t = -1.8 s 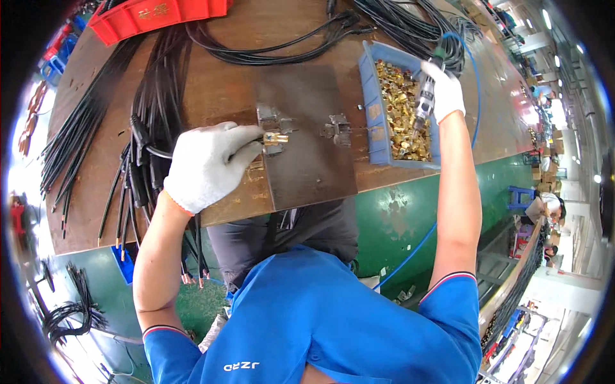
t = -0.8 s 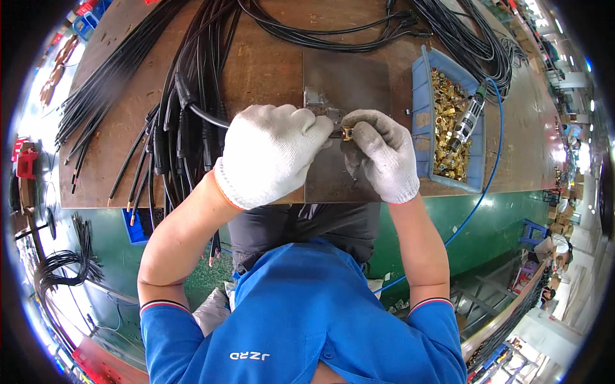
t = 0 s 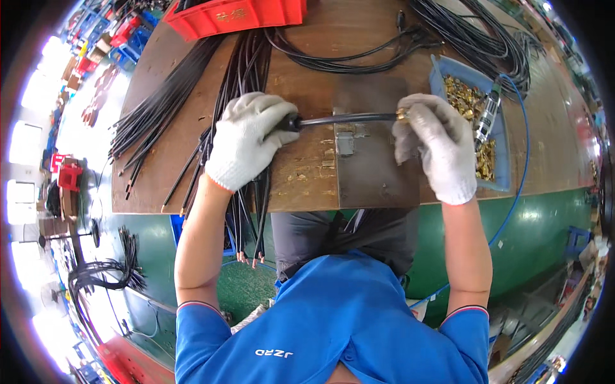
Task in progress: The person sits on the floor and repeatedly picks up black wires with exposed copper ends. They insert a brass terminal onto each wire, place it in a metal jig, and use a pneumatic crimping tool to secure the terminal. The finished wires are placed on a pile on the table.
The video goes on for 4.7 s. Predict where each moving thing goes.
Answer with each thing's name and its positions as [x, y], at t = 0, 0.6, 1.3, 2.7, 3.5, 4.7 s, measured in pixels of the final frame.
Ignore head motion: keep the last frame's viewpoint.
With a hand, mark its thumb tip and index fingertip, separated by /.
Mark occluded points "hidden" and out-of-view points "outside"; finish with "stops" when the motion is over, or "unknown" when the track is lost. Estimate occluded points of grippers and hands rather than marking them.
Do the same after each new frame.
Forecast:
black cable with sleeve and brass connector: [274, 119] [273, 126] [270, 135] [273, 24] [247, 82] [345, 56]
left hand: [287, 135]/[289, 109] [326, 176]/[330, 145] [327, 182]/[337, 153] [349, 53]/[353, 67] [312, 59]/[333, 80] [234, 136]/[276, 125]
right hand: [414, 108]/[400, 106] [370, 179]/[372, 157] [365, 177]/[370, 167] [348, 46]/[332, 56] [382, 80]/[379, 77] [368, 110]/[360, 110]

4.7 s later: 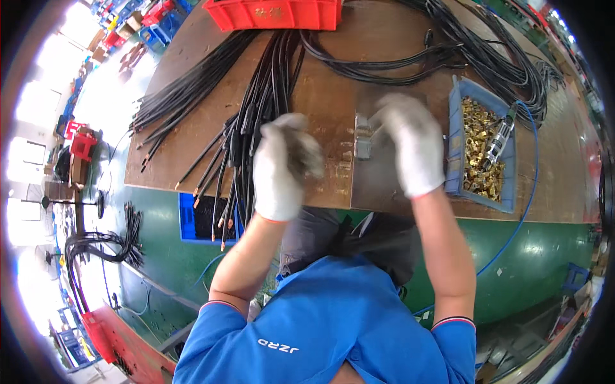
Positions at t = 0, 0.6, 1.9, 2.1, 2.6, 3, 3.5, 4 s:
black cable with sleeve and stripped copper end: hidden [295, 139] [265, 139] [256, 125] [255, 123] stops
small brass terminal: hidden hidden hidden hidden [485, 128] [406, 148] [397, 149] [393, 147]
left hand: [264, 123]/[303, 120] [280, 158]/[285, 144] [344, 160]/[351, 148] [351, 157]/[366, 141] [349, 157]/[372, 139] [361, 149]/[374, 132] [362, 150]/[380, 132] [358, 151]/[381, 131]
right hand: [390, 118]/[382, 117] [282, 216]/[284, 217] [471, 145]/[472, 136] [470, 149]/[471, 134] [495, 124]/[486, 118] [411, 149]/[404, 140] [411, 150]/[400, 139] [409, 145]/[395, 138]

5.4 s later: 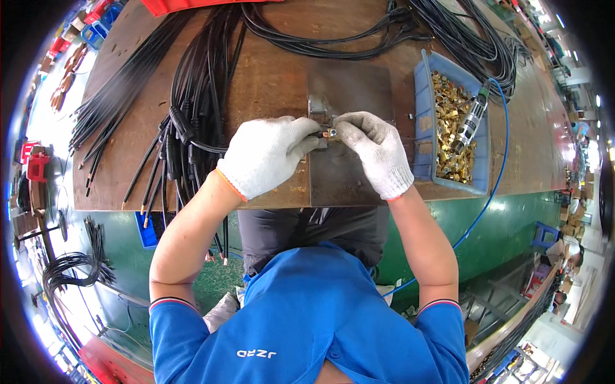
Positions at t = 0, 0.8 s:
small brass terminal: [331, 133] [317, 118]
left hand: [313, 143]/[313, 128] [301, 125]/[303, 115]
right hand: [341, 127]/[335, 124] [323, 116]/[326, 109]

